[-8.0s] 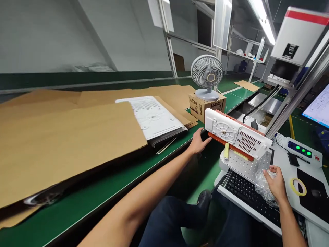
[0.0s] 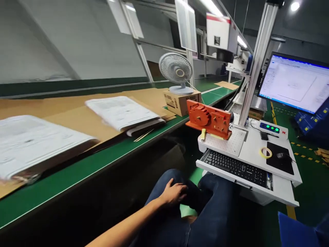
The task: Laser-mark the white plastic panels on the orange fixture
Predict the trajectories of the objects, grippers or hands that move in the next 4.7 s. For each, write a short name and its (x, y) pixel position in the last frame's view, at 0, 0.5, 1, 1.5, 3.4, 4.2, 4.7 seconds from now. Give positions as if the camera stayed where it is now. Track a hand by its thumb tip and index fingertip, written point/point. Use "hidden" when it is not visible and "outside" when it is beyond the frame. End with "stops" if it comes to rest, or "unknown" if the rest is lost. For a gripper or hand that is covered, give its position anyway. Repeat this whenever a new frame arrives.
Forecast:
white plastic vented panel: hidden hidden (246, 161) (203, 177) (161, 67) (155, 156) (187, 135)
clear plastic bag: hidden hidden (249, 151) (204, 169) hidden (227, 156) (229, 168)
left hand: (184, 195)/(188, 193) (203, 187)/(206, 186) (180, 170)/(185, 172) (134, 121)/(144, 120) (111, 140)/(130, 134) (115, 147)/(107, 139) (143, 125)/(137, 120)

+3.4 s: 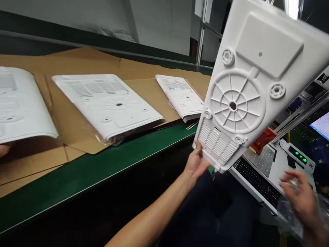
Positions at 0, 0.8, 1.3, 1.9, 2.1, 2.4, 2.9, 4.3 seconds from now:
white plastic vented panel: (249, 86) (228, 167) (243, 149) (251, 132) (250, 131) (252, 129) (251, 128) (247, 128)
clear plastic bag: hidden (305, 203) (287, 205) (270, 181) (268, 175) (264, 173) (262, 177) (272, 235)
left hand: (198, 139)/(208, 136) (213, 155)/(204, 142) (219, 131)/(211, 123) (234, 116)/(229, 110) (235, 116)/(229, 109) (236, 115)/(231, 108) (235, 116)/(229, 110) (207, 185)/(206, 185)

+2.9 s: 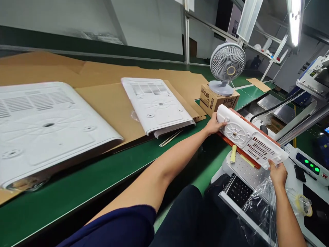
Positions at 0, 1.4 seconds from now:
clear plastic bag: (265, 209) outside
left hand: (227, 124)/(220, 115) (195, 216)/(195, 213)
right hand: (269, 160)/(272, 163) (282, 233)/(279, 226)

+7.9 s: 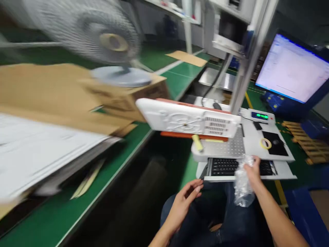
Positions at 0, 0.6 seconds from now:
clear plastic bag: (244, 184) (239, 147)
left hand: (200, 186)/(202, 181) (161, 121)/(140, 113)
right hand: (245, 166)/(250, 155) (232, 128)/(238, 126)

